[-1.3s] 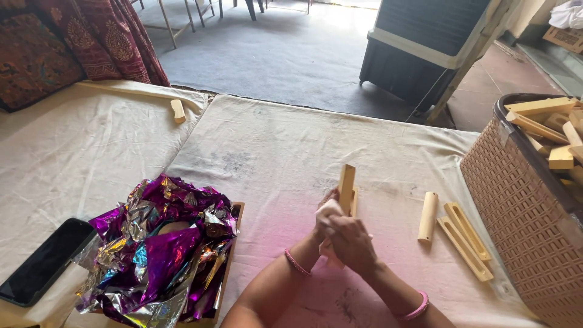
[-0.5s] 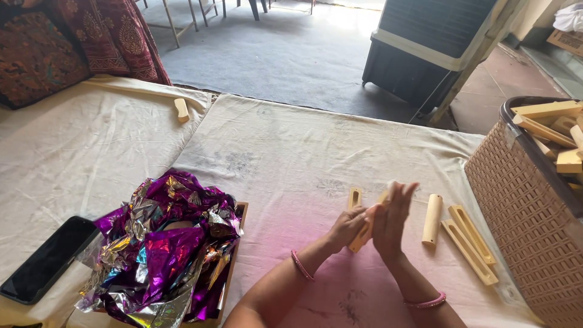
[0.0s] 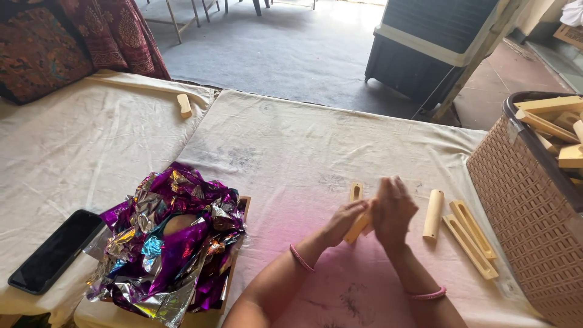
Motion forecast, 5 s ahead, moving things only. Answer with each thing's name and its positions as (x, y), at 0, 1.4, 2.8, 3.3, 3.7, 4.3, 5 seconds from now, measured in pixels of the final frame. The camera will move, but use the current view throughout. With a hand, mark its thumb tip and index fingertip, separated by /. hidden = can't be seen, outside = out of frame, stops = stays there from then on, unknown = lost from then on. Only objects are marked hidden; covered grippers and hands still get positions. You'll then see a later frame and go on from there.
slotted wooden block: (363, 221) (358, 206) (342, 194) (346, 211) (345, 214) (357, 205) (336, 190)
slotted wooden block: (355, 196) (355, 196) (355, 196) (355, 196) (355, 196) (353, 206) (351, 213)
pale pink sanding sheet: (375, 211) (387, 191) (337, 195) (347, 191) (353, 199) (358, 186) (375, 211)
left hand: (363, 203)/(374, 199) (357, 195)/(366, 189) (335, 185)/(351, 179) (342, 196)/(344, 177) (332, 186)/(337, 179) (348, 194)/(369, 195) (342, 190)/(332, 172)
right hand: (375, 200)/(387, 181) (377, 203)/(379, 192) (328, 233)/(337, 197) (347, 218)/(355, 191) (345, 218)/(348, 202) (340, 218)/(346, 189) (353, 214)/(364, 197)

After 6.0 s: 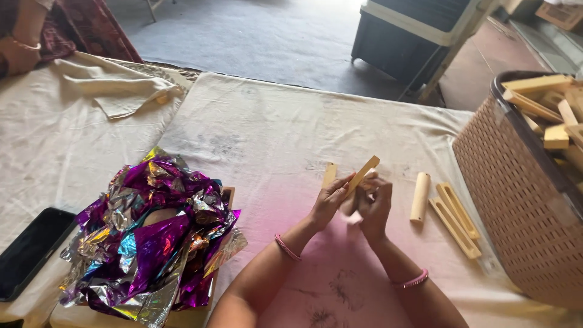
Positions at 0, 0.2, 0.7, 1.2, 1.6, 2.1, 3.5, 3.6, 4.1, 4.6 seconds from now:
slotted wooden block: (359, 178) (354, 177) (359, 177) (363, 185) (336, 180) (336, 175) (347, 190) (354, 197) (326, 181) (350, 200)
pale pink sanding sheet: (353, 206) (348, 205) (360, 204) (377, 198) (326, 188) (342, 193) (353, 194) (363, 193) (331, 212) (366, 180)
left hand: (347, 186)/(355, 174) (345, 184)/(352, 169) (347, 187)/(354, 176) (359, 193)/(360, 179) (332, 177)/(338, 168) (336, 175)/(344, 166) (346, 189)/(354, 184) (360, 203)/(361, 193) (314, 171)/(326, 164) (354, 196)/(355, 177)
right hand: (357, 187)/(365, 182) (360, 188)/(363, 181) (370, 180)/(373, 180) (388, 184)/(395, 178) (318, 214)/(327, 181) (346, 198)/(347, 185) (347, 199)/(356, 177) (365, 192)/(373, 171) (330, 221)/(326, 216) (359, 189)/(374, 169)

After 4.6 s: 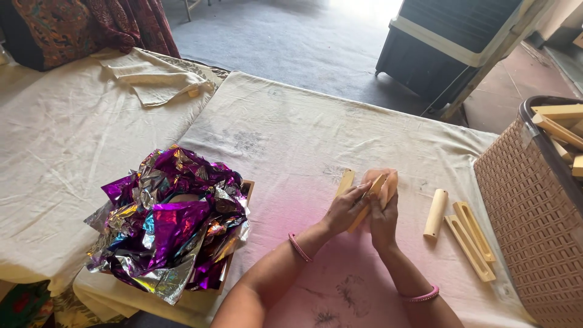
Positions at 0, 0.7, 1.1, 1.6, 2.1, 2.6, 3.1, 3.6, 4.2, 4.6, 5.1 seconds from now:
slotted wooden block: (367, 202) (361, 179) (362, 181) (362, 187) (362, 192) (356, 176) (355, 180) (356, 195) (351, 182) (365, 213) (366, 214)
pale pink sanding sheet: (383, 186) (356, 186) (362, 207) (363, 194) (380, 191) (357, 198) (354, 193) (373, 187) (351, 197) (392, 184) (395, 185)
left hand: (370, 200)/(373, 182) (359, 197)/(361, 180) (353, 186)/(361, 184) (354, 187)/(363, 186) (359, 191)/(365, 188) (343, 173)/(355, 171) (353, 181)/(358, 172) (358, 185)/(368, 177) (355, 181)/(365, 175) (359, 184)/(381, 186) (365, 187)/(382, 187)
right hand: (376, 193)/(394, 177) (341, 218)/(352, 187) (356, 209)/(355, 201) (359, 208)/(361, 193) (359, 199)/(363, 177) (345, 216)/(342, 195) (351, 218)/(343, 200) (362, 213)/(379, 179) (342, 225)/(362, 191) (367, 205)/(391, 179) (369, 203)/(385, 180)

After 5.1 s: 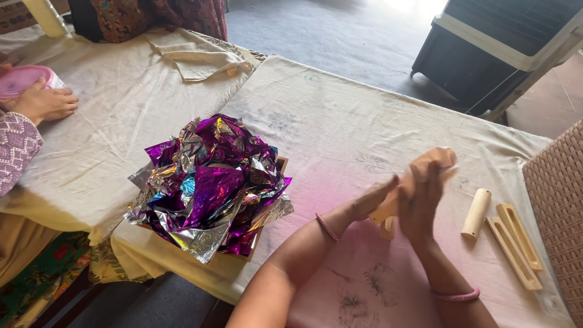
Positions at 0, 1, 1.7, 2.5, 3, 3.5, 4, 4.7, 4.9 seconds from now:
slotted wooden block: (387, 227) (387, 227) (392, 178) (379, 157) (403, 196) (393, 199) (395, 189) (391, 188) (389, 188)
slotted wooden block: (392, 202) (368, 171) (370, 171) (360, 165) (385, 202) (379, 201) (381, 194) (378, 196) (377, 196)
pale pink sanding sheet: (426, 173) (385, 190) (392, 188) (377, 211) (423, 175) (407, 171) (407, 177) (394, 197) (422, 194)
left hand: (393, 173)/(411, 177) (375, 164)/(379, 162) (388, 173)/(383, 158) (370, 159)/(373, 154) (396, 183)/(407, 184) (394, 185)/(399, 171) (388, 199)/(383, 167) (366, 201)/(369, 155) (367, 204)/(367, 155)
right hand: (397, 189)/(416, 168) (373, 200)/(391, 182) (384, 191)/(385, 185) (380, 196)/(384, 191) (397, 185)/(430, 159) (389, 189)/(399, 165) (394, 186)/(397, 173) (381, 196)/(370, 179) (392, 194)/(389, 185)

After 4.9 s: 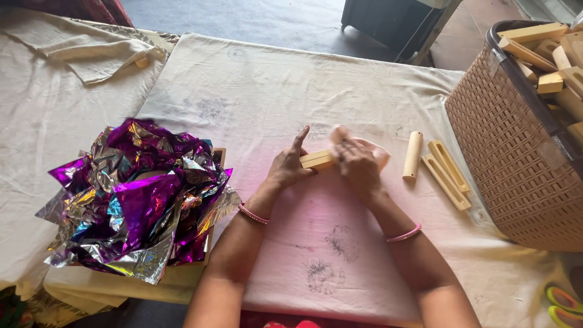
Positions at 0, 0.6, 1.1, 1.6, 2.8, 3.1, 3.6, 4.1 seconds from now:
slotted wooden block: (321, 157) (313, 156) (311, 157) hidden (320, 127) (345, 162) (329, 157) (312, 136)
slotted wooden block: (322, 163) (313, 162) (311, 163) hidden (313, 127) (346, 168) (329, 163) (304, 136)
pale pink sanding sheet: (363, 151) (351, 155) (350, 151) (355, 154) (309, 159) (387, 130) (343, 138) (310, 160)
left hand: (316, 173)/(305, 125) (314, 172)/(305, 125) (312, 171)/(303, 123) (325, 163)/(322, 120) (335, 151)/(345, 145) (341, 155)/(351, 150) (332, 167)/(330, 143) (295, 125)/(303, 120)
right hand: (336, 157)/(332, 150) (327, 158)/(333, 152) (313, 167)/(318, 132) (327, 160)/(324, 144) (301, 173)/(305, 150) (362, 138)/(363, 127) (341, 152)/(341, 148) (299, 189)/(295, 164)

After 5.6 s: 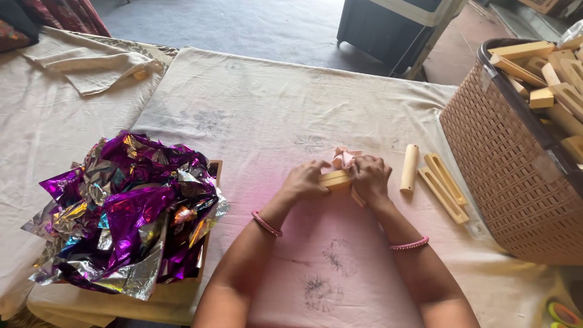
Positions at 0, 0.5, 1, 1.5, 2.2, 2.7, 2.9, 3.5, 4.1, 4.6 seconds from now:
slotted wooden block: (334, 176) (310, 158) (330, 178) (317, 164) (301, 145) (344, 175) (342, 174) (358, 168) (327, 143) (339, 171)
slotted wooden block: (336, 182) (305, 161) (333, 183) (317, 168) (297, 148) (345, 179) (345, 180) (359, 173) (320, 143) (340, 176)
pale pink sanding sheet: (347, 162) (322, 163) (353, 156) (340, 155) (332, 153) (365, 140) (358, 142) (355, 159) (326, 162) (351, 157)
left hand: (328, 192)/(328, 166) (305, 141)/(304, 131) (337, 164)/(344, 159) (339, 181)/(334, 173) (291, 139)/(288, 131) (347, 170)/(350, 149) (349, 174)/(348, 147) (355, 183)/(356, 164) (318, 151)/(320, 133) (340, 178)/(336, 159)
right hand: (351, 163)/(353, 162) (317, 182)/(315, 168) (360, 151)/(351, 150) (339, 163)/(333, 158) (321, 180)/(315, 169) (370, 153)/(371, 134) (365, 164)/(361, 146) (373, 149)/(358, 157) (302, 202)/(313, 165) (359, 155)/(354, 152)

